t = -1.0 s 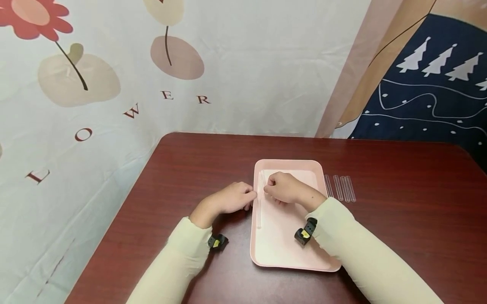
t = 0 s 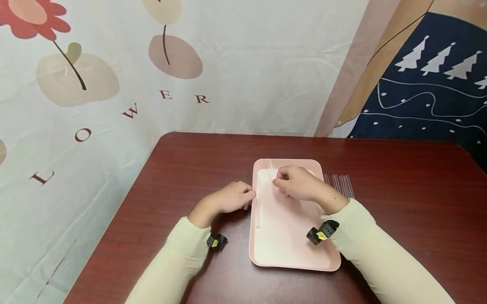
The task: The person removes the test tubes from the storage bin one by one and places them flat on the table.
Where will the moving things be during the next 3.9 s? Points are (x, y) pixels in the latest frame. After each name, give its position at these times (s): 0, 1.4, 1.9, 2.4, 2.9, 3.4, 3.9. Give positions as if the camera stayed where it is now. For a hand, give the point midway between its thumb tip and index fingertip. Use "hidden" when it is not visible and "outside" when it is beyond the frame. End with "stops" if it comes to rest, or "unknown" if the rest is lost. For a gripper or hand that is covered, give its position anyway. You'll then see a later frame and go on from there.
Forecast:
clear glass test tube: (272, 174) (300, 168) (315, 171) (337, 174) (348, 175) (355, 178) (357, 182)
right hand: (271, 185) (297, 185) (311, 186) (330, 187) (342, 187) (350, 189) (352, 194)

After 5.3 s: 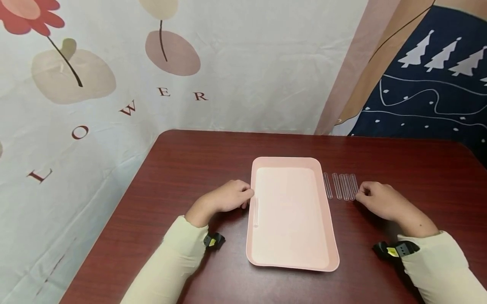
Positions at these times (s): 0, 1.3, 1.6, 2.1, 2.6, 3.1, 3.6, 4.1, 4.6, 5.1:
right hand: (353, 198) (347, 195) (343, 196) (330, 197) (319, 191) (299, 191) (275, 198) (262, 205) (256, 211) (254, 212)

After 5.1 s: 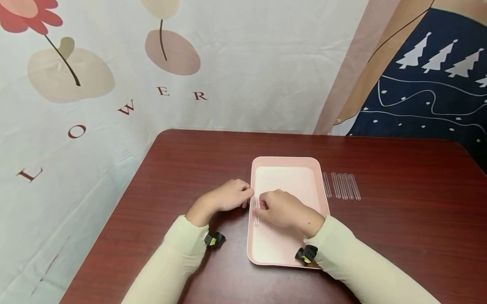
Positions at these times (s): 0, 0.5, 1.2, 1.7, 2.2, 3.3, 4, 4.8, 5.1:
clear glass test tube: (256, 211) (256, 211) (259, 208) (261, 207) (265, 200) (307, 186) (325, 188) (345, 181) (352, 179)
right hand: (254, 212) (255, 213) (258, 214) (260, 212) (263, 206) (301, 195) (319, 195) (338, 184) (345, 182)

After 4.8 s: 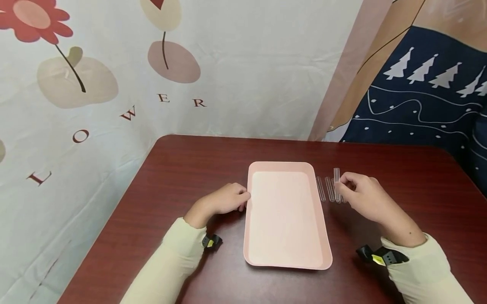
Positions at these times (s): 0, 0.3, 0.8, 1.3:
clear glass test tube: (337, 184) (344, 182) (353, 184) (355, 187)
right hand: (330, 186) (337, 185) (347, 186) (349, 191)

